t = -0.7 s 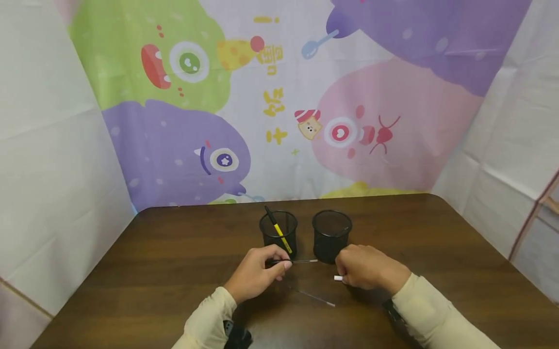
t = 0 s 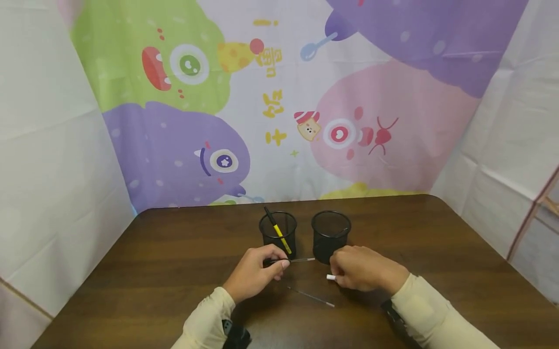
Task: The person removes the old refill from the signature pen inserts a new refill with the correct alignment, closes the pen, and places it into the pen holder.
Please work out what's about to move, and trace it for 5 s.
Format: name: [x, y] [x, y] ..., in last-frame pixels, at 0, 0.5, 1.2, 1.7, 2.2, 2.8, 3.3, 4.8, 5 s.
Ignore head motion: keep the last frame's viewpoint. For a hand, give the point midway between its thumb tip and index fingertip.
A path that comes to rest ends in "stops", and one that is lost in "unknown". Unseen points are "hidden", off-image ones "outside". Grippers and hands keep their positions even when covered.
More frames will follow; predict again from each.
white pen barrel: [335, 277] [328, 271] [325, 265] [323, 260] [324, 259] [322, 259] [320, 256] [315, 259] [314, 259]
right hand: [333, 273] [325, 267] [321, 261] [319, 258] [319, 256] [316, 257] [313, 253] [305, 258] [304, 258]

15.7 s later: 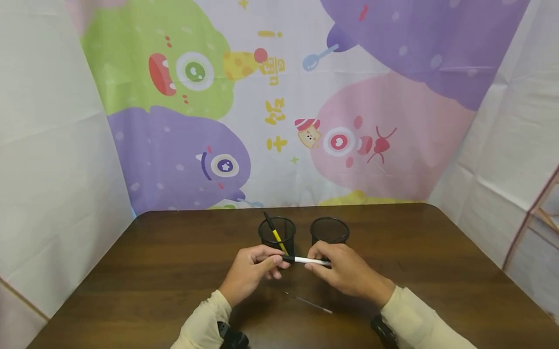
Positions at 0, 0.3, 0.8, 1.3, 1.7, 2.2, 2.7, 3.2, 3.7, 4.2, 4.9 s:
black pen grip section with refill: [282, 258] [282, 257] [282, 257] [282, 254] [282, 253] [278, 251] [275, 251] [274, 251] [271, 250] [267, 248] [260, 235]
white pen barrel: [313, 261] [313, 261] [312, 263] [310, 265] [308, 266] [303, 271] [301, 275] [298, 278] [293, 277] [288, 275] [280, 262]
left hand: [281, 252] [282, 252] [281, 251] [281, 250] [284, 249] [279, 248] [276, 248] [274, 249] [271, 246] [269, 242] [262, 231]

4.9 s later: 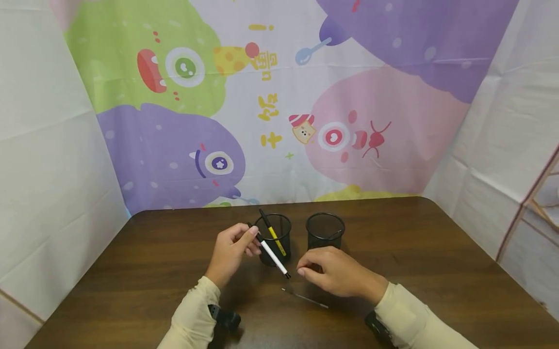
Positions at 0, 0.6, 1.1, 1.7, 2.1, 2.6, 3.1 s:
black pen grip section with refill: [255, 233] [249, 217] [241, 206] [236, 202] [241, 208] [246, 210] [252, 217]
white pen barrel: [276, 260] [270, 240] [266, 227] [259, 224] [260, 230] [262, 234] [264, 241]
left hand: [257, 229] [252, 213] [244, 202] [240, 200] [243, 207] [248, 206] [254, 211]

